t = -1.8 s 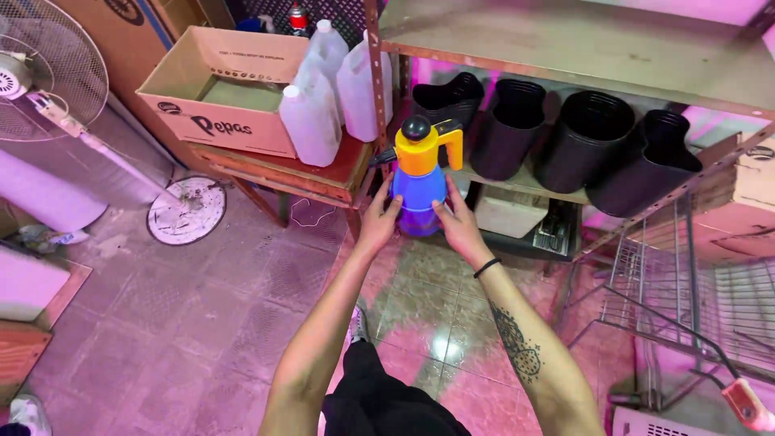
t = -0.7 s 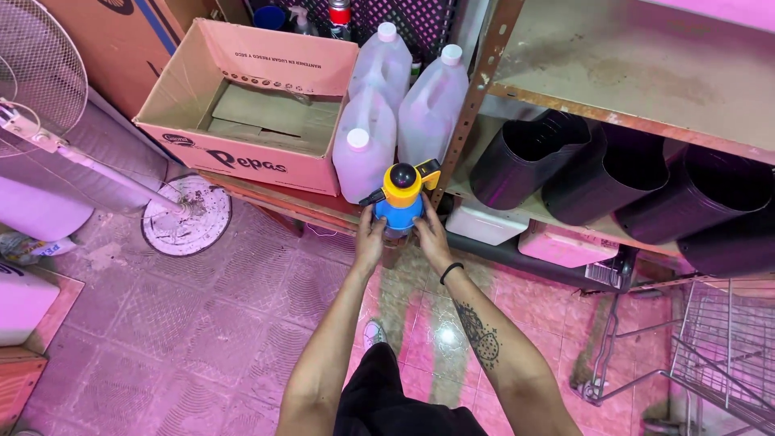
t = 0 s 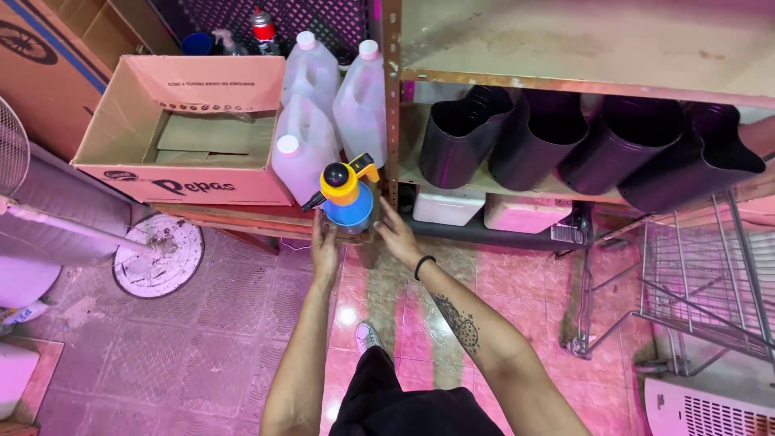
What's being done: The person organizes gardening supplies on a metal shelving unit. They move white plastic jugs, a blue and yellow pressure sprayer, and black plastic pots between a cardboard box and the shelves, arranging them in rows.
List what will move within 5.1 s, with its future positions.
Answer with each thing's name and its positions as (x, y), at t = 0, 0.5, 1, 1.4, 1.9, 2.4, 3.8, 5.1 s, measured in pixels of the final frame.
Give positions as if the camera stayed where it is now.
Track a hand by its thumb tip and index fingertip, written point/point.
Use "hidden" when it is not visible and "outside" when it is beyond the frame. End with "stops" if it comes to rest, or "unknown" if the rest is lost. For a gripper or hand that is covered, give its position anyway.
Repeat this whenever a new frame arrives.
blue and yellow pressure sprayer: (346, 202) (358, 214) stops
dented black plastic pot: (460, 137) (460, 137) (460, 137) (460, 137) (460, 137) (474, 153) (455, 233) (155, 103)
left hand: (333, 224)/(312, 205) (394, 264)/(381, 242) (441, 265)/(429, 247) (441, 225)/(427, 209) (436, 171)/(420, 155) (441, 164)/(431, 150) (407, 302)/(377, 258) (99, 114)/(113, 105)
right hand: (374, 222)/(379, 194) (477, 255)/(479, 229) (562, 279)/(558, 260) (541, 240)/(537, 227) (499, 178)/(501, 168) (503, 156)/(502, 155) (516, 273)/(517, 227) (167, 83)/(196, 86)

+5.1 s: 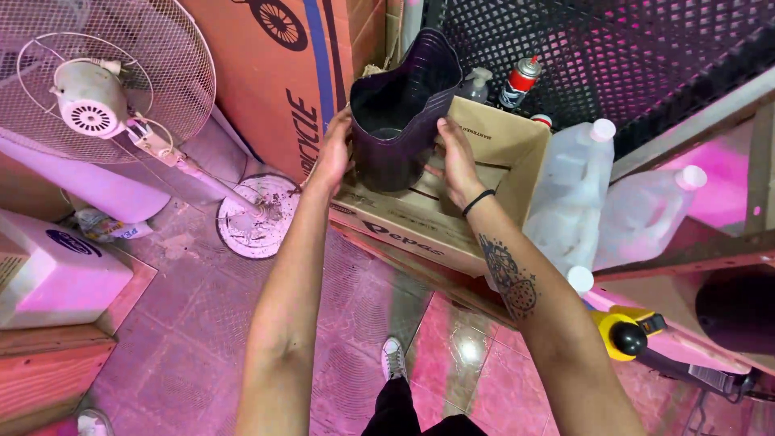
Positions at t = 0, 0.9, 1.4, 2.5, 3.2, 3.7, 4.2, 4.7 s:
dented black plastic pot: (398, 119) (383, 136) (402, 154) stops
narrow black plastic pot: (739, 309) (739, 309) (739, 309) (739, 309) (739, 309) (769, 328) outside outside
left hand: (349, 120)/(356, 108) (321, 140)/(321, 137) (425, 298)/(424, 264) (697, 423)/(688, 399) (730, 322)/(710, 305) (738, 293)/(701, 282) (760, 337)/(732, 315) outside
right hand: (440, 115)/(445, 113) (423, 152)/(436, 142) (530, 308)/(518, 267) outside outside outside outside outside

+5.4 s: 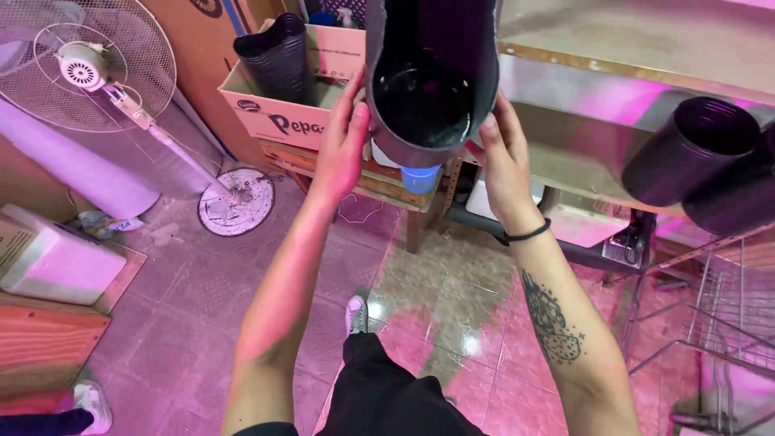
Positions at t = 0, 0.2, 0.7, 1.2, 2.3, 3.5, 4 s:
narrow black plastic pot: (430, 79) (352, 40) (336, 37) (354, 62) (339, 63) stops
left hand: (364, 104)/(360, 71) (298, 56)/(298, 30) (310, 60)/(313, 44) (338, 85)/(341, 68) (290, 92)/(289, 73) (535, 277)/(545, 263) (607, 239)/(608, 227)
right hand: (485, 117)/(491, 87) (402, 65)/(412, 42) (357, 39)/(367, 41) (368, 55)/(382, 71) (339, 104)/(342, 88) (674, 357)/(663, 332) (734, 299)/(724, 282)

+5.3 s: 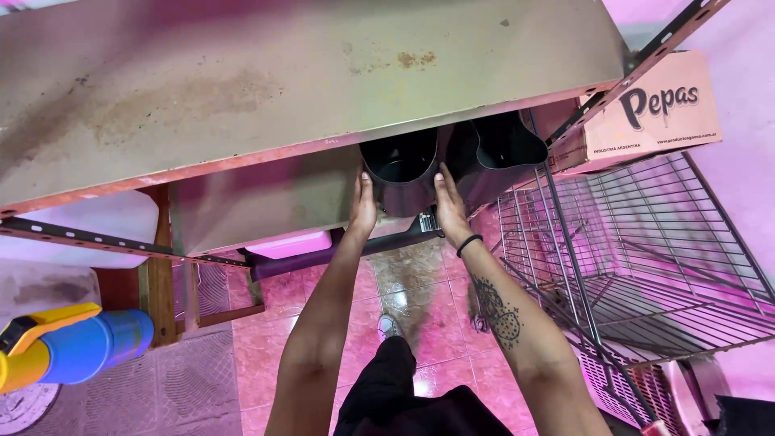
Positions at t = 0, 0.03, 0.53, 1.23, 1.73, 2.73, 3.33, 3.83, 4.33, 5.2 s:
round black plastic pot: (401, 172) (398, 172) (390, 248) outside outside outside outside outside stops
left hand: (365, 168)/(360, 164) (364, 170)/(360, 164) (343, 277)/(344, 241) outside outside outside outside outside outside (361, 424)/(352, 378)
right hand: (439, 174)/(441, 162) (438, 176)/(441, 163) (438, 273)/(444, 240) outside outside outside outside outside outside outside/(544, 426)

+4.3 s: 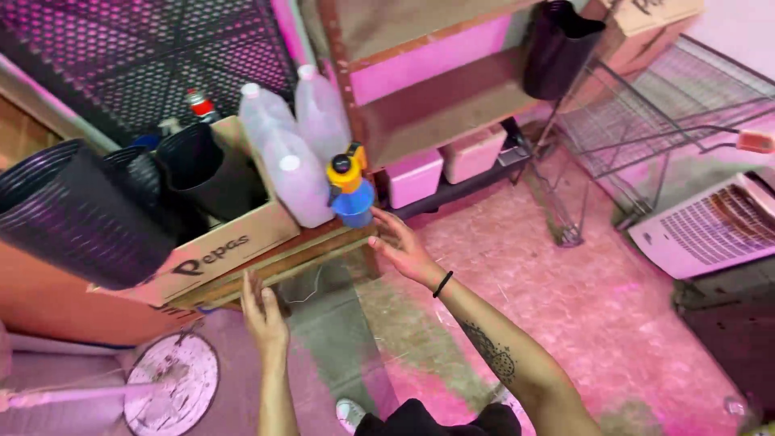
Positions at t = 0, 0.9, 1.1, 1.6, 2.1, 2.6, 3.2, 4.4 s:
crumpled black plastic pot: (559, 51) (559, 51) (559, 51) (559, 51) (552, 56) (555, 52) (580, 88) (228, 179)
left hand: (265, 290)/(245, 271) (549, 179)/(532, 160) (566, 156)/(543, 140) (550, 99)/(526, 91) (553, 80)/(523, 64) (558, 72)/(526, 69) (579, 124)/(546, 103) (250, 238)/(197, 222)
right hand: (370, 239)/(370, 208) (661, 161)/(668, 138) (658, 136)/(666, 116) (583, 92)/(591, 80) (562, 82)/(573, 62) (568, 72)/(578, 53) (593, 123)/(607, 87) (277, 213)/(285, 158)

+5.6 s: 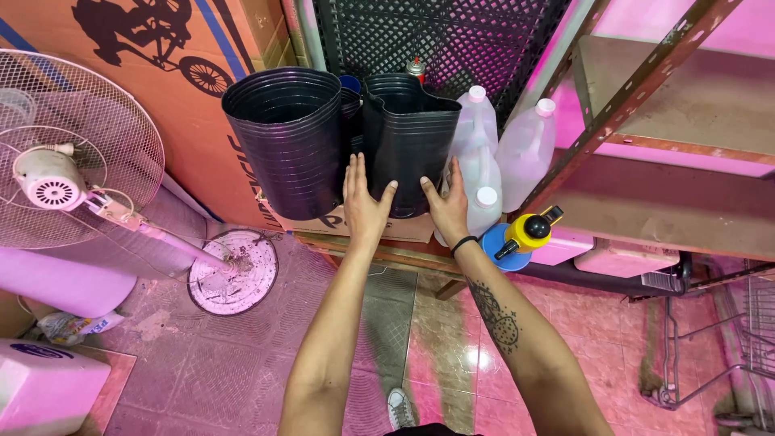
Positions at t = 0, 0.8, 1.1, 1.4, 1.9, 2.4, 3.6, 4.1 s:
left hand: (393, 184)/(359, 152) (397, 201)/(360, 171) (390, 263)/(348, 236) (404, 345)/(364, 318) outside outside outside outside
right hand: (424, 178)/(456, 155) (420, 211)/(450, 180) (442, 277)/(466, 237) (517, 346)/(537, 308) outside outside outside outside

